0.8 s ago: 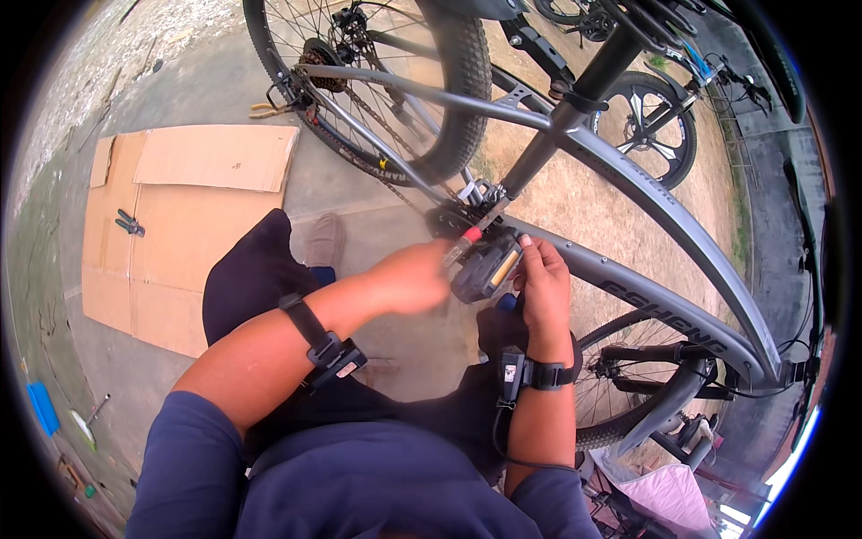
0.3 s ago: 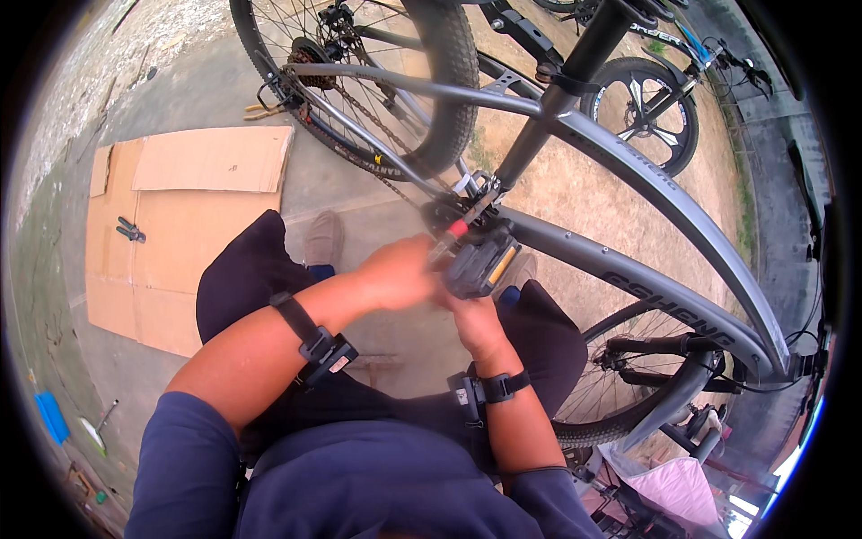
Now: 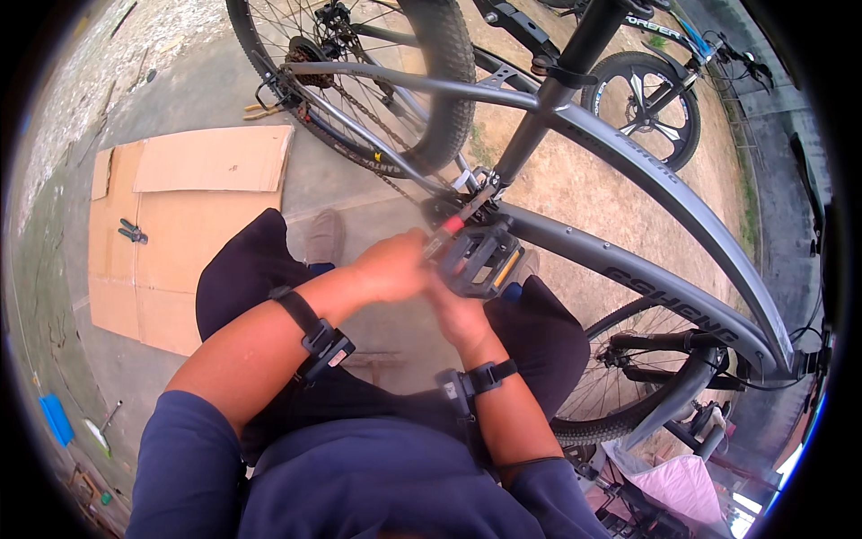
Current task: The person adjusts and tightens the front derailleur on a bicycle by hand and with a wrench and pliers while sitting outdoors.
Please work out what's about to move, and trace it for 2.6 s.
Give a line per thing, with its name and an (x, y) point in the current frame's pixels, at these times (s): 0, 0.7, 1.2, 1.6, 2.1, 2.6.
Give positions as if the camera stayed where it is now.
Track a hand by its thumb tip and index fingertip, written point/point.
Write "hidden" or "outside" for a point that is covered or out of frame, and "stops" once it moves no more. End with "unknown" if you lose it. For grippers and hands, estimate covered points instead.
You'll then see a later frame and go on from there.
red-handled pliers: (454, 225) (464, 234) (463, 238) (466, 240) (485, 233) (500, 238)
left hand: (424, 270)/(418, 247) (417, 305)/(419, 278) (416, 308)/(415, 288) (418, 278)/(416, 258) (154, 228)/(158, 221) (231, 329)/(225, 327)
right hand: (425, 274)/(431, 246) (434, 240)/(437, 244) (434, 250)/(437, 253) (439, 252)/(443, 252) (455, 246)/(463, 245) (474, 252)/(477, 248)

